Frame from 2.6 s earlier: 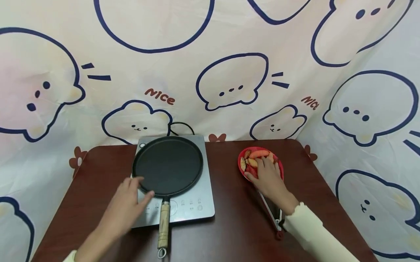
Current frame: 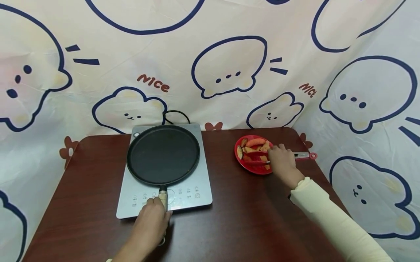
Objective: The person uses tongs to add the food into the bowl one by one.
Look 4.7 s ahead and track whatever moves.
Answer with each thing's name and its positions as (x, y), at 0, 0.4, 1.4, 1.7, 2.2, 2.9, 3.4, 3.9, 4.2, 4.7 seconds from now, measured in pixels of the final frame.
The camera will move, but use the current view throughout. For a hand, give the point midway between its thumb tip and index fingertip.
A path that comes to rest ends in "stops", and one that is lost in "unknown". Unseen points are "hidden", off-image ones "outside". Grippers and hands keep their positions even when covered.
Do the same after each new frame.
red-tipped metal tongs: (278, 156) (278, 158) (280, 156) (280, 156) (256, 142) (195, 127) (178, 129) (175, 130) stops
orange chicken wing: (249, 158) (249, 158) (250, 157) (250, 156) (228, 143) (171, 132) (156, 136) stops
right hand: (267, 160) (265, 159) (267, 158) (267, 158) (244, 142) (185, 131) (167, 130) stops

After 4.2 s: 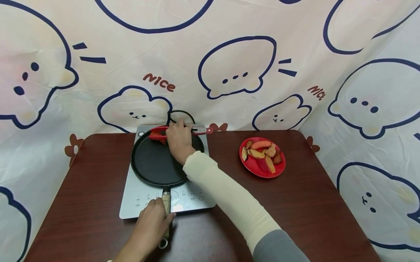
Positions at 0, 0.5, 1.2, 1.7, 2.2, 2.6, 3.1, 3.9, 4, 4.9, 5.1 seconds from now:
red-tipped metal tongs: (180, 132) (181, 134) (219, 146) (253, 167) (261, 176) (261, 176) (263, 177) (265, 176) (266, 176) (233, 151) (212, 145)
pale yellow and dark food piece: (244, 154) (244, 154) (244, 154) (244, 154) (244, 154) (244, 154) (243, 152) (243, 150) (243, 150) (207, 134) (188, 131)
right hand: (170, 134) (171, 133) (214, 147) (244, 168) (253, 182) (252, 182) (254, 182) (258, 182) (258, 181) (229, 156) (209, 150)

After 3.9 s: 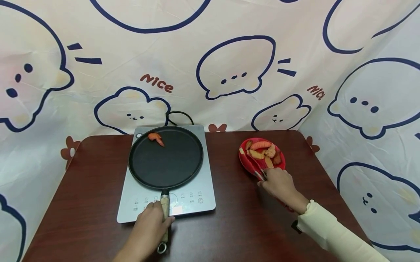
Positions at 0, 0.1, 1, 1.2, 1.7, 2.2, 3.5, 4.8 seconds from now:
red-tipped metal tongs: (265, 178) (266, 177) (232, 152) (211, 146) (195, 141) (195, 141) (232, 156) (285, 183)
pale yellow and dark food piece: (242, 151) (242, 151) (206, 135) (186, 132) (168, 134) stops
right hand: (257, 183) (258, 183) (228, 157) (208, 152) (187, 142) (189, 141) (224, 161) (278, 192)

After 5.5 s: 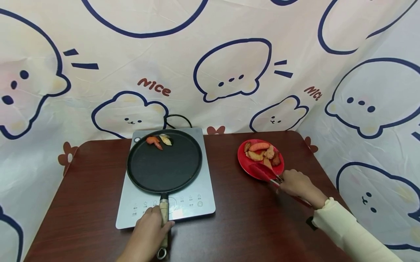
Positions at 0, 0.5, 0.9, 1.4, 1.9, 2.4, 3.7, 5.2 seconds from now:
red-tipped metal tongs: (280, 182) (279, 181) (278, 179) (259, 166) (223, 156) (205, 151) (196, 147) (249, 166)
red meat slice: (259, 168) (258, 169) (255, 166) (236, 151) (200, 145) (183, 142) (179, 138) (180, 138)
right hand: (276, 191) (277, 190) (275, 187) (251, 169) (219, 163) (203, 157) (190, 154) (241, 170)

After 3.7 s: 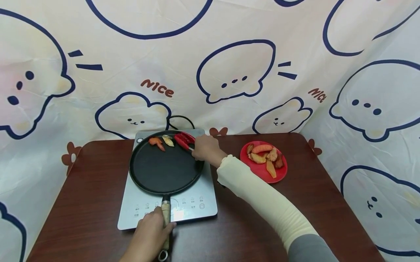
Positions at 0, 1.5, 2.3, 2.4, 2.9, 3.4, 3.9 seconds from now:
red-tipped metal tongs: (198, 148) (252, 168) (291, 188) (291, 188) (291, 188) (291, 188) (296, 189)
right hand: (193, 156) (243, 172) (285, 196) (287, 197) (286, 197) (287, 196) (289, 197)

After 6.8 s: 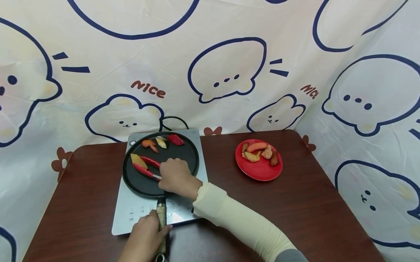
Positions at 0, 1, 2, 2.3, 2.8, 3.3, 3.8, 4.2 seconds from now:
red-tipped metal tongs: (163, 174) (165, 173) (277, 163) (281, 163) (280, 160) (279, 158) (280, 160) (274, 158)
elongated golden fried piece: (252, 156) (252, 156) (252, 156) (252, 156) (252, 156) (251, 156) (251, 155) (241, 152)
right hand: (160, 183) (165, 181) (267, 164) (271, 167) (271, 164) (270, 161) (270, 162) (263, 160)

